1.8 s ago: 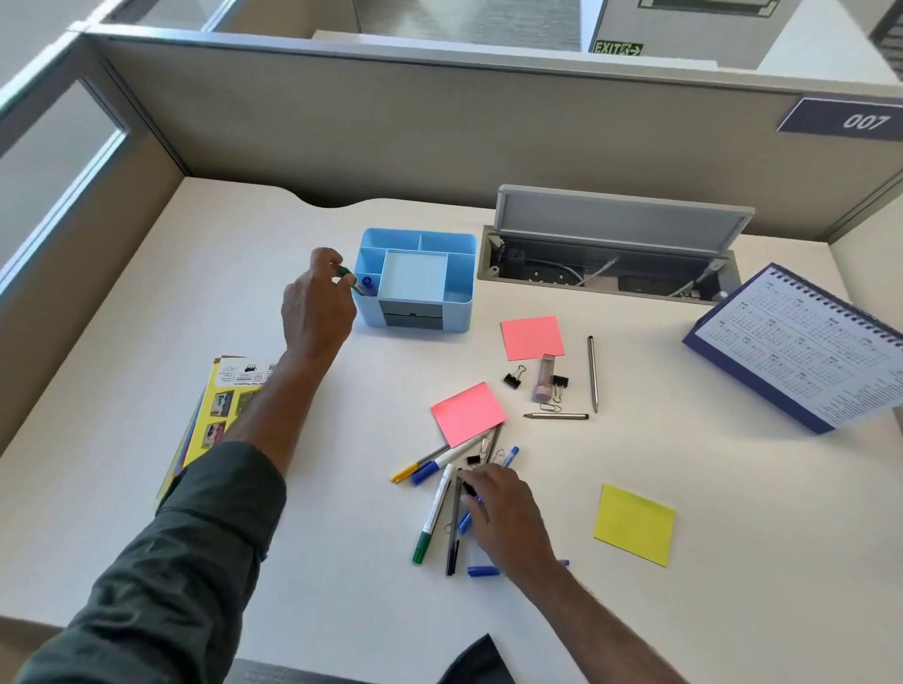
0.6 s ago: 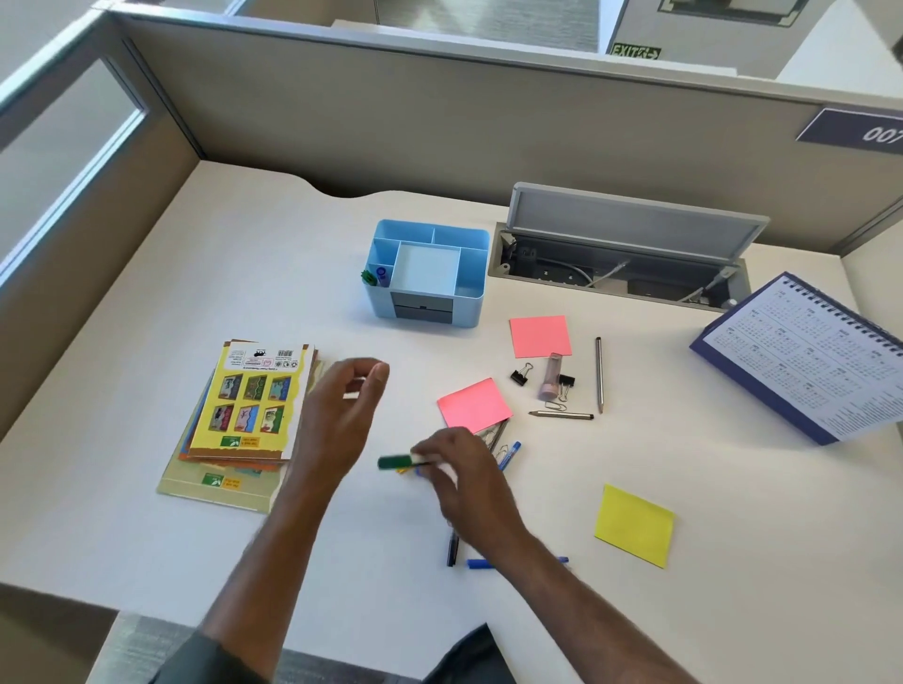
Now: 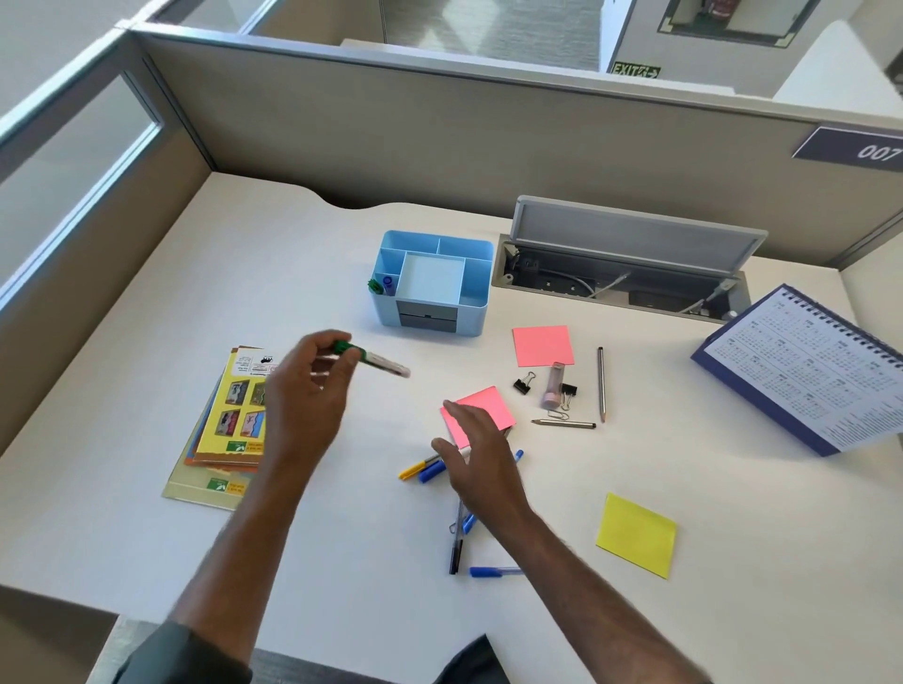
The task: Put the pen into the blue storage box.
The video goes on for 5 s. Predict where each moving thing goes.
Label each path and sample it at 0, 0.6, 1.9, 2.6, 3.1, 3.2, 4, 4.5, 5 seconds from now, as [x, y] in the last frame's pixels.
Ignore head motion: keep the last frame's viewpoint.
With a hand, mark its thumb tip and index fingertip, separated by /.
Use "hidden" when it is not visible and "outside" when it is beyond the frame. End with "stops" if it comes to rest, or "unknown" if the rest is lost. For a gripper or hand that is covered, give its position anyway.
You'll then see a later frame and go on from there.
white marker with green cap: [371, 358] [360, 258] [371, 278] [371, 278] [371, 278] [371, 278] hidden hidden hidden
white marker with blue cap: [436, 468] [436, 468] [431, 466] [421, 388] [363, 243] [371, 251] [383, 280] stops
left hand: [352, 354]/[349, 337] [344, 245]/[342, 237] [361, 360]/[356, 337] [398, 376]/[392, 360] [352, 225]/[344, 219] [361, 229]/[353, 224] [363, 274]/[372, 275] [372, 302]/[369, 274] [396, 427]/[391, 404]
right hand: [439, 439]/[447, 402] [439, 470]/[444, 438] [467, 476]/[443, 462] [434, 416]/[435, 389] [497, 453]/[485, 440] [513, 457]/[502, 444] [528, 508]/[515, 495] [535, 515]/[523, 501] [548, 509]/[539, 494]

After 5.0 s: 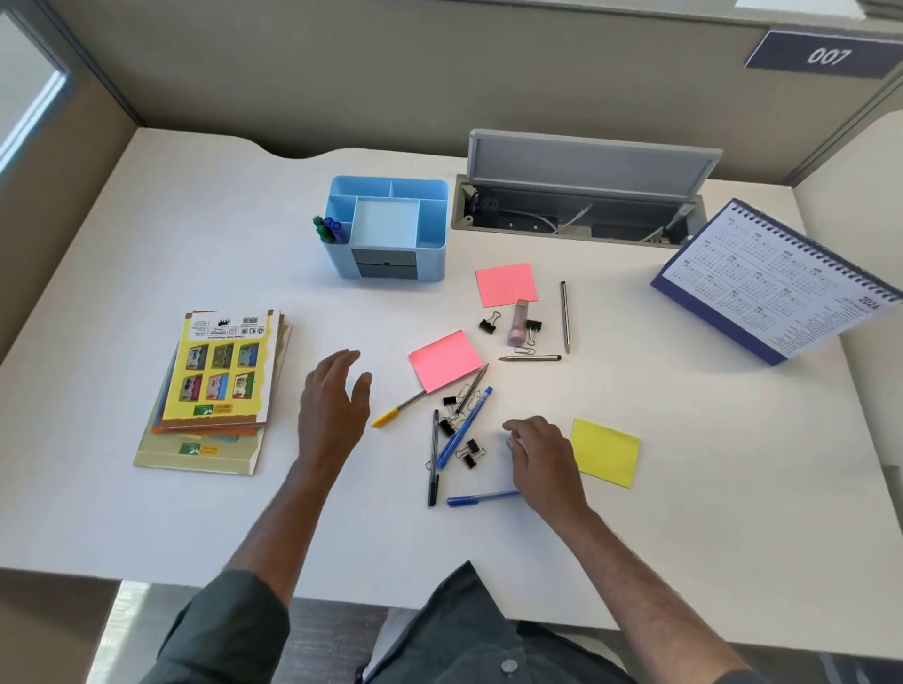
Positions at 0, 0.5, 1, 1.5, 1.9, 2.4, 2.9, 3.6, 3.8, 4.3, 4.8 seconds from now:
blue ballpoint pen: [464, 429] [469, 459] [478, 421] [445, 375] [337, 173] [330, 175] [342, 210] [345, 212] stops
blue ballpoint pen: [488, 496] [488, 496] [488, 496] [488, 496] [488, 496] [488, 496] [488, 496] [488, 496] [488, 496] [478, 500] [463, 462]
left hand: [362, 381]/[355, 360] [368, 406]/[364, 386] [380, 420]/[388, 410] [406, 361]/[404, 360] [306, 164]/[303, 156] [289, 168]/[298, 166] [319, 195]/[333, 196] [315, 187]/[329, 191] [327, 209]/[344, 212] [318, 210]/[334, 203] [384, 276]/[381, 261]
right hand: [518, 444]/[508, 431] [497, 433]/[480, 428] [499, 417]/[491, 411] [466, 397]/[457, 381] [485, 449]/[480, 433] [485, 501]/[494, 471] [482, 520]/[487, 483] [484, 523]/[485, 485] [490, 525]/[487, 487] [493, 517]/[489, 502] [488, 469]/[480, 470]

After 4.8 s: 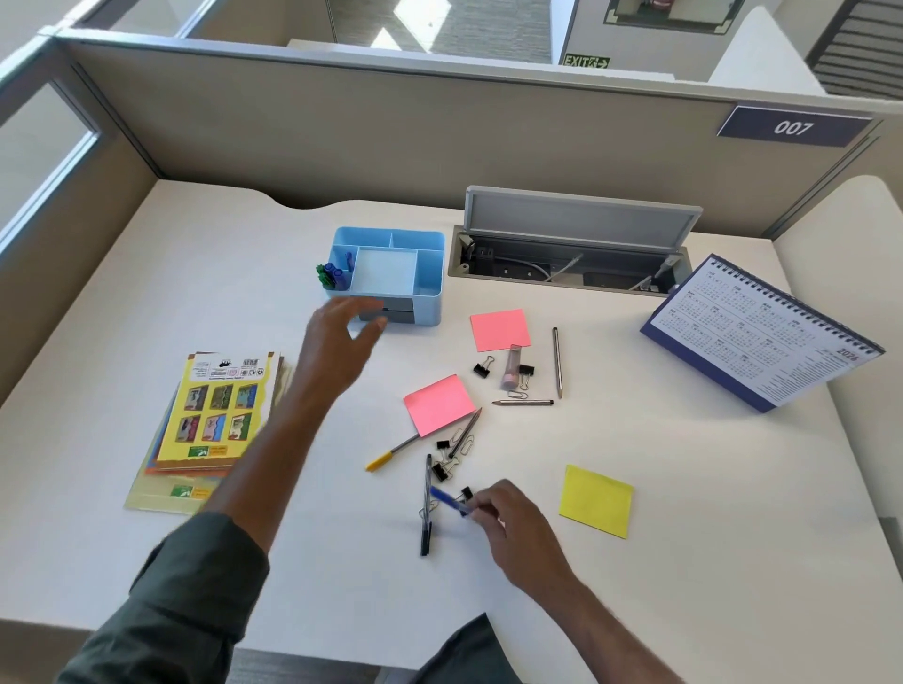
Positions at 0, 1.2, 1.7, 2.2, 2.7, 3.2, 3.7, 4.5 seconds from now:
blue ballpoint pen: [454, 503] [311, 234] [333, 253] [341, 261] [346, 263] hidden hidden hidden
black ballpoint pen: [426, 505] [426, 505] [426, 505] [426, 505] [426, 505] [425, 507] [400, 499] [360, 338]
left hand: [381, 319]/[378, 305] [286, 211]/[285, 209] [313, 224]/[315, 225] [317, 245]/[331, 247] [322, 255]/[340, 263] [300, 259]/[314, 252] [342, 377]/[352, 378] [331, 322]/[333, 310]
right hand: [478, 511]/[471, 512] [480, 471]/[472, 457] [488, 478]/[480, 465] [482, 480]/[474, 467] [449, 532]/[422, 507] [454, 530]/[428, 526] [414, 488]/[400, 483] [417, 452]/[431, 404]

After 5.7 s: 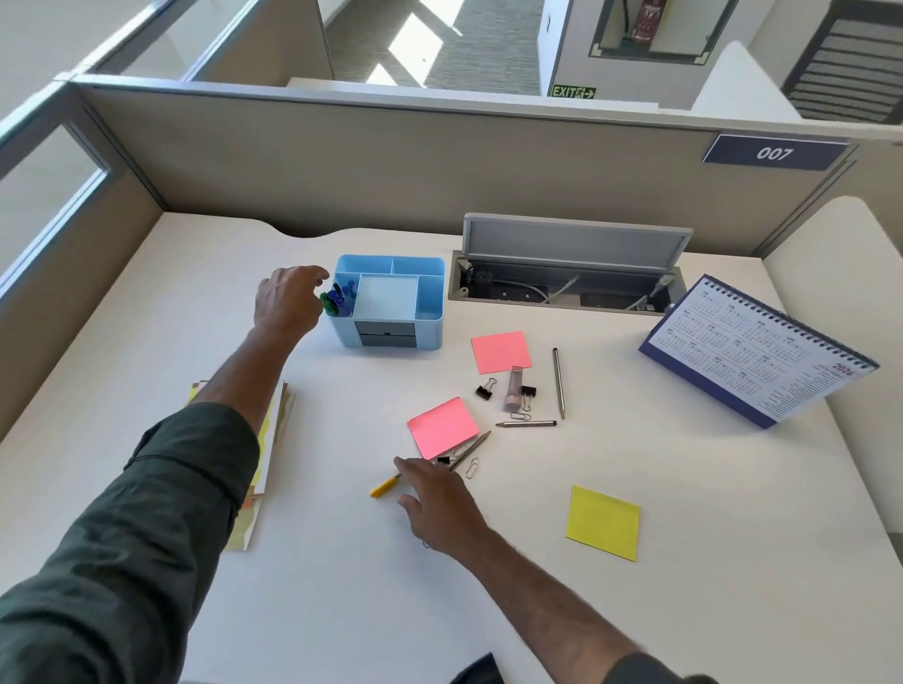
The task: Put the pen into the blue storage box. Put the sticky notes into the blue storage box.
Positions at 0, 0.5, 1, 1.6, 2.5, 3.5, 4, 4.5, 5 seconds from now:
pen with yellow cap: [391, 484] [388, 485] [391, 490] [399, 427] [321, 258] [329, 276] [339, 287] stops
pink sticky note pad: [443, 427] [443, 427] [443, 427] [443, 427] [443, 427] [443, 427] [443, 427] [436, 424] [435, 383]
left hand: [298, 295]/[320, 272] [323, 328]/[327, 307] [363, 411]/[365, 385] [388, 426]/[384, 416] [300, 243]/[298, 244] [325, 278]/[328, 277] [357, 346]/[347, 331] [364, 389]/[355, 375] [402, 389]/[399, 375]
right hand: [403, 498]/[399, 461] [422, 495]/[401, 487] [432, 483]/[412, 491] [412, 435]/[407, 426] [490, 484]/[516, 455] [487, 483]/[513, 451] [468, 436]/[481, 424] [452, 419]/[466, 413] [462, 397]/[463, 392]

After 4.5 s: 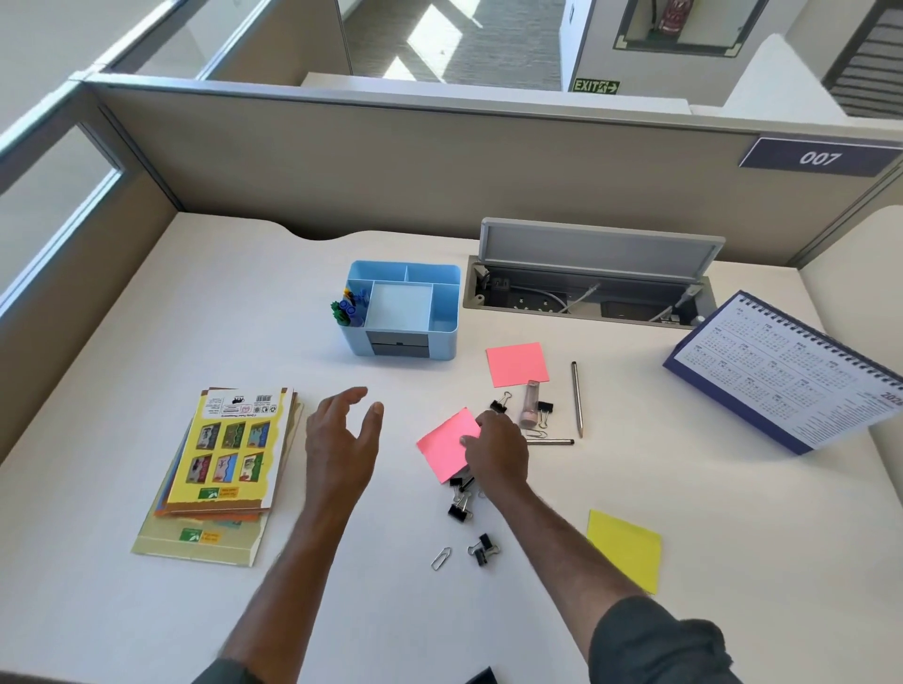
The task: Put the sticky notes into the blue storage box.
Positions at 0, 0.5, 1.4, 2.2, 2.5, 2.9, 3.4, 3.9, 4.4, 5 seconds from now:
pink sticky note pad: [449, 444] [449, 406] [380, 271] [391, 265] [391, 265] [391, 265] [391, 265] [391, 265] hidden hidden
pink sticky note pad: [518, 364] [518, 364] [518, 364] [518, 364] [508, 362] [509, 354] [481, 350] [429, 282] [384, 260] [385, 263]
left hand: [375, 406]/[366, 391] [413, 407]/[411, 391] [359, 267]/[366, 274] [345, 284]/[372, 269] [351, 354]/[375, 331] [382, 379]/[406, 359] [461, 364]/[460, 343] [384, 280]/[393, 274] [353, 253]/[361, 257] [352, 258]/[364, 261]
right hand: [465, 436]/[479, 429] [477, 416]/[477, 411] [518, 454]/[514, 439] [513, 374]/[515, 348] [516, 375]/[517, 349] [523, 353]/[516, 349] [501, 355]/[492, 348] [523, 408]/[524, 386] [574, 530]/[590, 490] [593, 573]/[616, 517]

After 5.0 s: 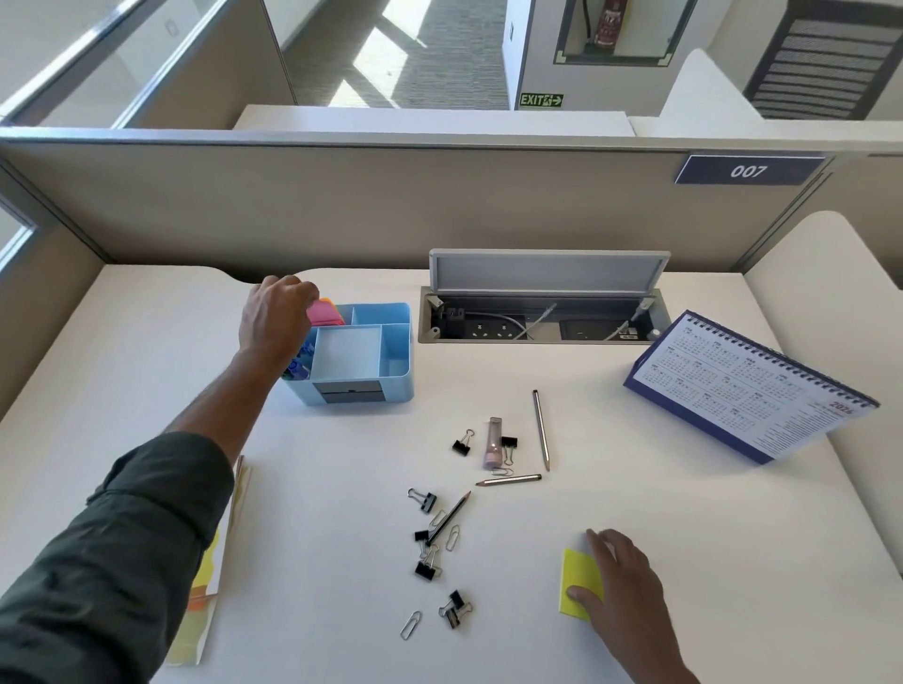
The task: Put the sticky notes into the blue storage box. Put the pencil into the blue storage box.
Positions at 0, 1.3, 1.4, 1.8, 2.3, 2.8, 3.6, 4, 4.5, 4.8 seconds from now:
yellow sticky note pad: [584, 584] [536, 570] [518, 568] [458, 503] [319, 297] [316, 292] [323, 325] stops
long striped pencil: [542, 430] [542, 430] [542, 430] [542, 430] [542, 430] [542, 430] [540, 422] [541, 418] [521, 396] [506, 391]
left hand: [289, 309]/[303, 310] [486, 508]/[487, 480] [489, 520]/[492, 491] [439, 474]/[445, 468] [298, 294]/[306, 290] [291, 282]/[304, 279] [297, 330]/[316, 319] [318, 322]/[326, 319] [483, 432]/[472, 409] [473, 420]/[469, 408]
right hand: [572, 618]/[591, 552] [538, 534]/[544, 512] [522, 528]/[524, 489] [494, 525]/[493, 489] [524, 553]/[526, 523] [534, 500]/[542, 475] [537, 450]/[547, 456] [545, 445]/[549, 446] [504, 417]/[501, 418] [482, 407]/[482, 407]

